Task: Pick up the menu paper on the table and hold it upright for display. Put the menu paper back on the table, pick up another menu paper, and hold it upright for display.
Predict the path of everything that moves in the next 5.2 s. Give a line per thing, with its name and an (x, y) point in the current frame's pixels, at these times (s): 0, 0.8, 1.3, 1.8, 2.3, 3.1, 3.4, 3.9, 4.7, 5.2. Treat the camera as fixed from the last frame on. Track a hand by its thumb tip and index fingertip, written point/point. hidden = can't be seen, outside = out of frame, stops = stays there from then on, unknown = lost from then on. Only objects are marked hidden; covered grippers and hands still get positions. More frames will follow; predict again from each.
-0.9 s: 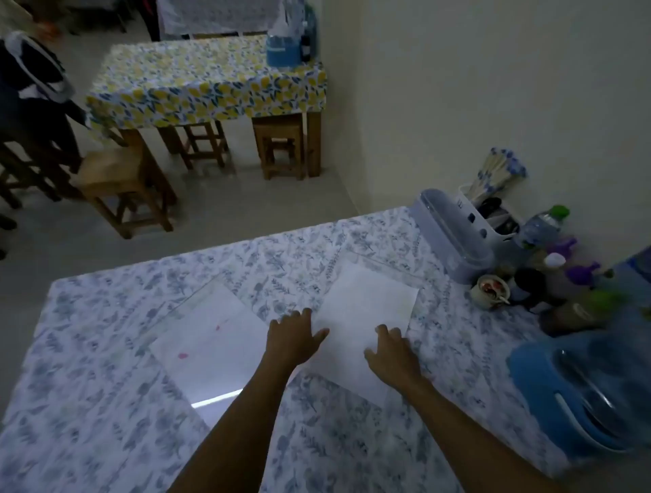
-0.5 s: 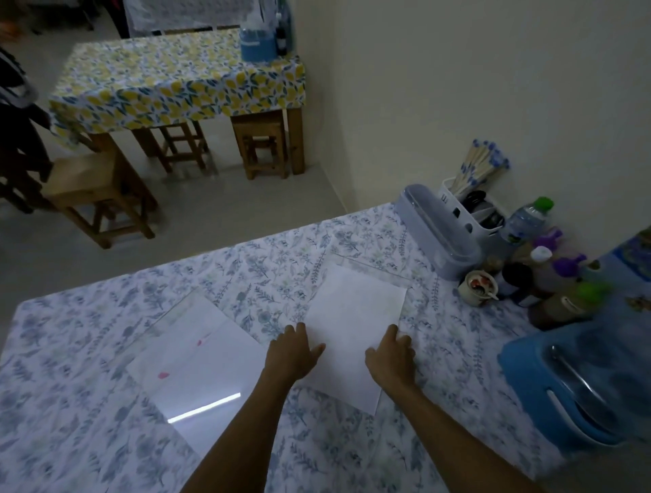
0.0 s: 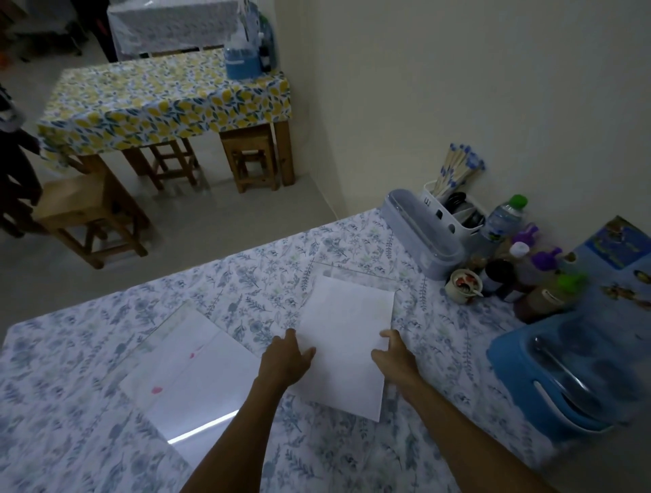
Thai food menu in clear stand: (344, 343) (373, 304) (374, 274) (373, 257) (369, 241) (366, 211) stops
Chinese food menu in clear stand: (191, 381) (191, 381) (191, 381) (191, 381) (191, 381) (191, 381) (191, 381) (191, 381) (196, 391) (208, 395)
left hand: (315, 347)/(291, 331) (308, 272)/(320, 300) (316, 258)/(330, 265) (341, 288)/(327, 265) (345, 263)/(331, 259) (350, 231)/(330, 233) (344, 237)/(323, 239) (301, 315)/(278, 310) (192, 437)/(167, 438) (171, 440)/(146, 439)
right hand: (375, 353)/(380, 337) (420, 314)/(421, 328) (408, 284)/(414, 293) (400, 291)/(408, 280) (398, 279)/(401, 279) (391, 246)/(398, 246) (399, 255)/(412, 248) (335, 324)/(346, 316) (250, 390)/(263, 364) (255, 373)/(263, 366)

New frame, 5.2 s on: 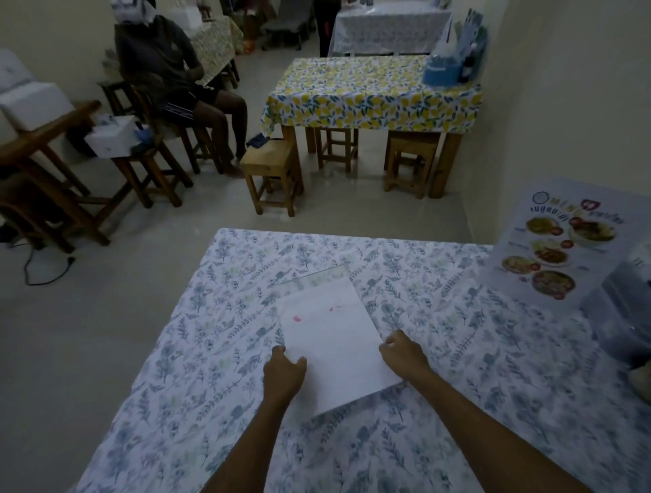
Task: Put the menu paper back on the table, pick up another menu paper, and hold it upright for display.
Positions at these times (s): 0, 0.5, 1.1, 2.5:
Chinese food menu in clear stand: (334, 343) (319, 311) (299, 281) (250, 232)
left hand: (305, 359)/(285, 349) (281, 313)/(269, 325) (255, 311)/(262, 303) (226, 260)/(225, 255)
right hand: (382, 345)/(388, 343) (375, 281)/(368, 287) (344, 291)/(345, 279) (284, 246)/(288, 248)

